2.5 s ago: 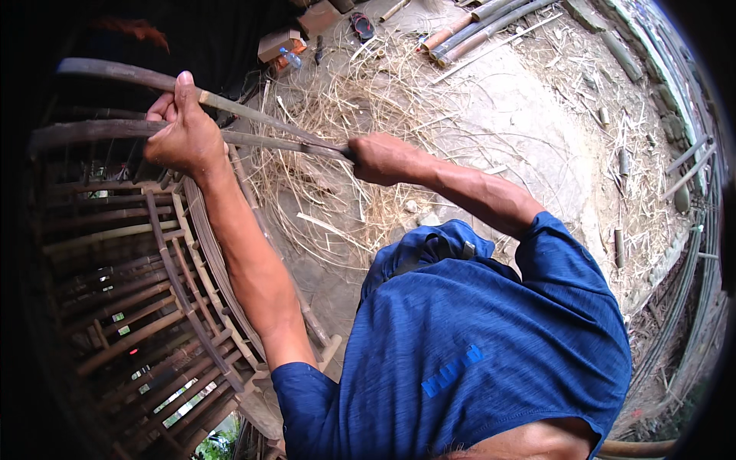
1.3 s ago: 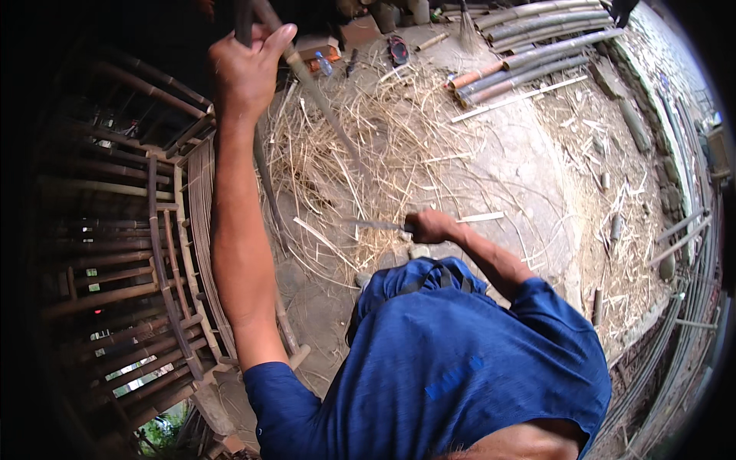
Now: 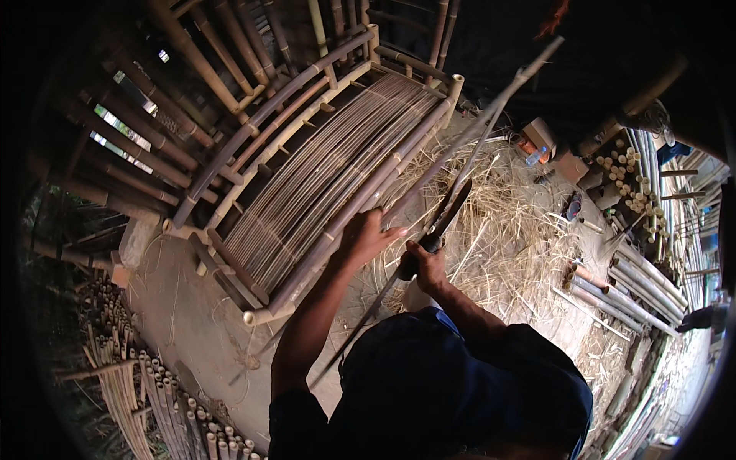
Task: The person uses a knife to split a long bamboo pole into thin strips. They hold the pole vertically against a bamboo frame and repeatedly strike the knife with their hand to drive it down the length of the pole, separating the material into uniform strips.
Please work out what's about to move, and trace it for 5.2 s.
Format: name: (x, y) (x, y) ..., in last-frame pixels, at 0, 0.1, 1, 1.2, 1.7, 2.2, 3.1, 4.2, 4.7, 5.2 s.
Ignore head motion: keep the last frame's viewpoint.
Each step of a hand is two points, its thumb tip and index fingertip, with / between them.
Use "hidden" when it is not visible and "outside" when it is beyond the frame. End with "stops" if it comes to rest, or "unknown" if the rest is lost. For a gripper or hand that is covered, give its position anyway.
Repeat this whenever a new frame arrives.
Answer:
large knife with dark handle: (446, 219) (443, 212) (375, 142) (378, 135) (339, 139) (325, 104) (320, 94) (352, 80) (399, 59) (347, 82)
long thin bamboo strip: (423, 239) (420, 231) (367, 147) (362, 141) (329, 147) (290, 139) (284, 123) (298, 142) (293, 151) (285, 120)
long thin bamboo strip: (385, 219) (363, 212) (322, 165) (324, 143) stops
left hand: (407, 232)/(387, 214) (368, 220)/(361, 221) (318, 183)/(320, 194) (285, 197)/(288, 207) (266, 195)/(268, 199) (281, 159)/(288, 157) (276, 150)/(280, 138) (248, 201)/(258, 181) (238, 214)/(246, 198) (275, 140)/(278, 133)
right hand: (409, 243)/(412, 245) (409, 235)/(414, 238) (355, 148)/(365, 154) (369, 126)/(373, 137) (323, 144)/(325, 146) (319, 117)/(339, 120) (323, 100)/(339, 119) (355, 85)/(368, 99) (395, 57)/(407, 77) (347, 83)/(354, 105)

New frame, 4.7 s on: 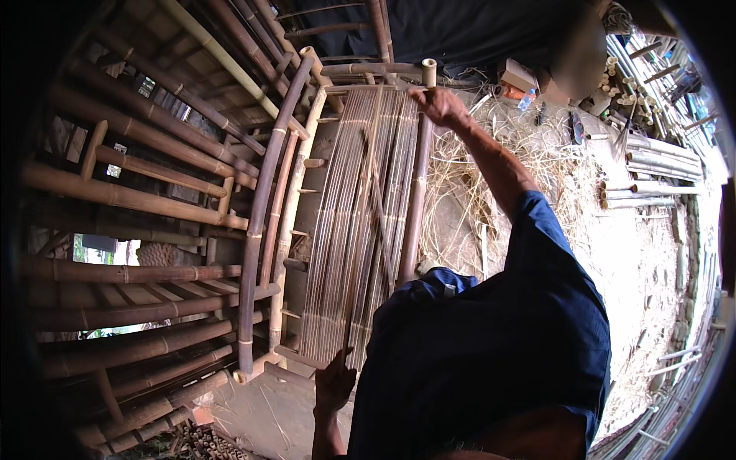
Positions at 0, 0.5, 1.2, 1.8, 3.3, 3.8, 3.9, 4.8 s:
large knife with dark handle: (409, 89) (371, 150) (344, 161) (376, 134) (309, 231) (321, 182) (315, 226) (328, 152)
long thin bamboo strip: (359, 264) (332, 240) (329, 236) (337, 252) (304, 252) (315, 253) stops
left hand: (354, 368)/(347, 347) (343, 275)/(332, 258) (347, 281)/(329, 249) (345, 331)/(326, 296) (322, 249)/(313, 231) (318, 277)/(321, 262) (325, 264)/(314, 248) (311, 318)/(321, 310)
right hand: (410, 89)/(426, 105) (379, 154)/(390, 172) (365, 174)/(381, 183) (379, 140)/(389, 142) (327, 240)/(339, 222) (337, 193)/(360, 198) (335, 236)/(354, 227) (347, 160)/(373, 155)

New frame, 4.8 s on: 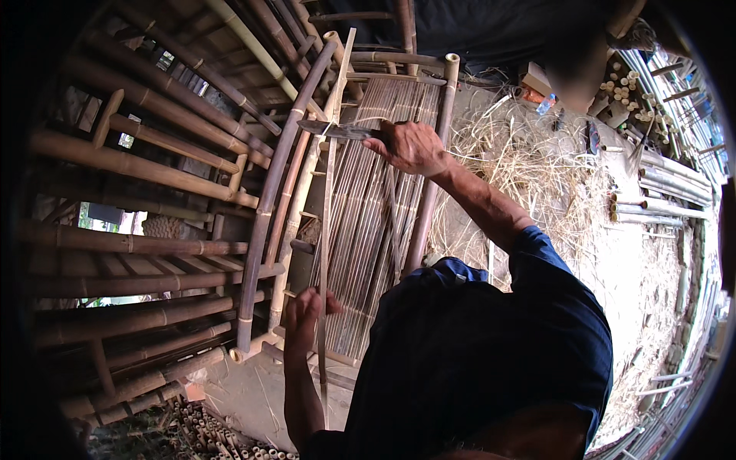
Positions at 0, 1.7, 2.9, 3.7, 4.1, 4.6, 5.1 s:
large knife with dark handle: (348, 132) (364, 172) (440, 100) (384, 148) (449, 82) (374, 176) (337, 207)
long thin bamboo strip: (325, 236) (333, 271) (331, 315) (353, 264) (358, 270) (169, 390) (199, 350)
left hand: (317, 296)/(327, 289) (329, 301)/(333, 310) (319, 345)/(323, 347) (345, 317)/(350, 301) (331, 364)/(339, 351) (124, 368)/(111, 338) (125, 411)/(118, 379)
right hand: (368, 141)/(393, 140) (377, 186)/(396, 179) (442, 112)/(462, 124) (397, 164)/(413, 165) (444, 96)/(458, 101) (380, 198)/(383, 200) (334, 239)/(339, 245)

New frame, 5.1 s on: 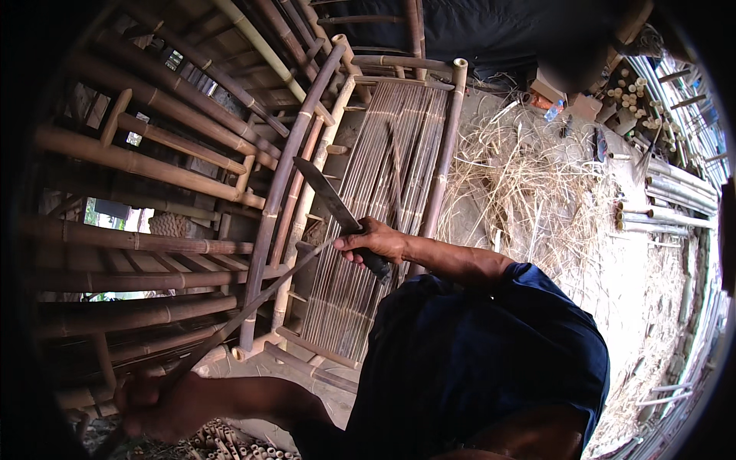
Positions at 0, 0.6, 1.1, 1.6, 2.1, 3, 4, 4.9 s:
large knife with dark handle: (339, 214) (377, 166) (368, 161) (358, 190) (361, 186) (435, 107) (385, 176) (413, 136)
long thin bamboo strip: (201, 351) (319, 243) (352, 244) (348, 244) (345, 234) (373, 242) (356, 249) (352, 273)
left hand: (128, 407)/(121, 376) (310, 286)/(310, 269) (353, 279)/(358, 268) (356, 283)/(351, 263) (351, 300)/(346, 280) (340, 353)/(339, 337) (350, 273)/(352, 271) (333, 326)/(338, 323)
right hand: (335, 246)/(340, 251) (353, 183)/(353, 194) (374, 174)/(398, 190) (369, 208)/(392, 208) (371, 211)/(392, 201) (437, 110)/(438, 132) (387, 191)/(411, 193) (425, 140)/(450, 157)

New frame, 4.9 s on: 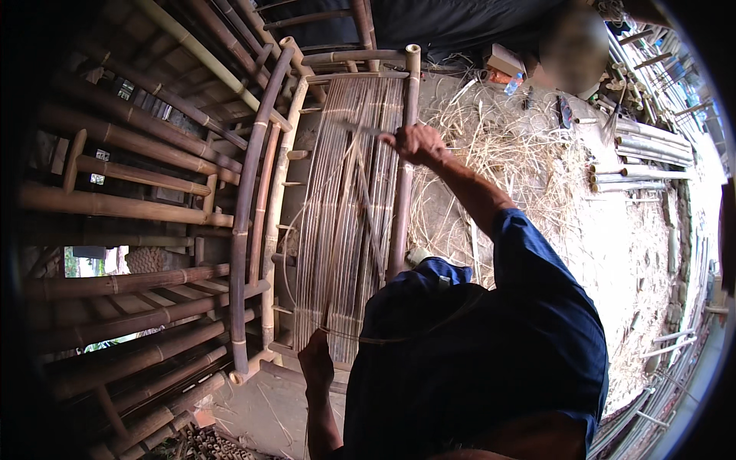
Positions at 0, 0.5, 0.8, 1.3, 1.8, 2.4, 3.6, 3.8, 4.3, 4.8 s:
large knife with dark handle: (371, 131) (399, 168) (364, 196) (368, 117) (333, 230) (350, 195) (335, 195) (321, 231) (350, 148) (350, 130)
long thin bamboo strip: (330, 282) (329, 265) (333, 264) (350, 228) (337, 236) (335, 246) (330, 230) (319, 240) (329, 256) (322, 260)
left hand: (322, 339)/(326, 334) (325, 300)/(333, 300) (328, 267)/(330, 263) (341, 309)/(341, 315) (345, 258)/(342, 258) (340, 303)/(337, 287) (326, 235)/(322, 221) (320, 241)/(321, 234) (324, 298)/(318, 283) (321, 324)/(314, 306)
right hand: (385, 134)/(413, 147) (379, 170)/(388, 182) (352, 217)/(354, 228) (375, 134)/(387, 144) (352, 237)/(371, 228) (358, 198)/(372, 196) (327, 202)/(339, 215) (335, 232)/(356, 216) (352, 183)/(372, 161) (359, 149)/(380, 157)

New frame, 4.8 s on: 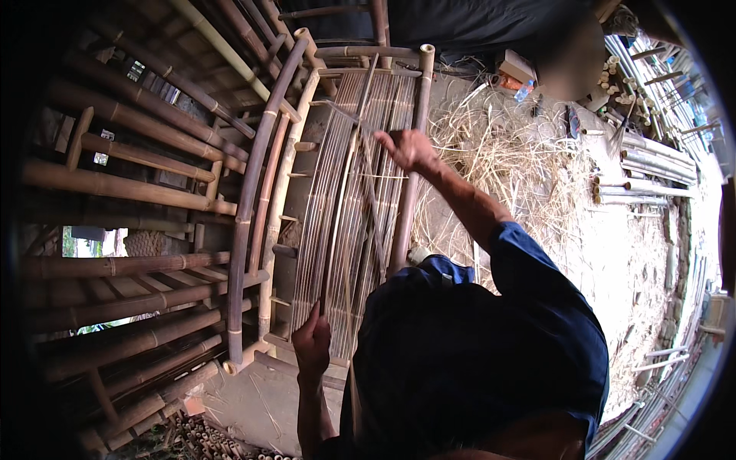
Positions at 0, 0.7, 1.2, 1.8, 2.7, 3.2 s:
large knife with dark handle: (365, 124) (433, 149) (409, 175) (362, 221) (348, 259) (346, 265)
long thin bamboo strip: (329, 253) (338, 241) (360, 239) (343, 257) (346, 252) (343, 243)
left hand: (324, 317)/(317, 299) (335, 282)/(331, 267) (327, 296)/(306, 282) (341, 277)/(340, 285) (342, 274)/(351, 271) (340, 291)/(337, 284)
right hand: (373, 144)/(392, 154) (421, 154)/(423, 167) (399, 173)/(394, 181) (374, 229)/(391, 222) (365, 262)/(378, 245) (374, 213)/(391, 196)

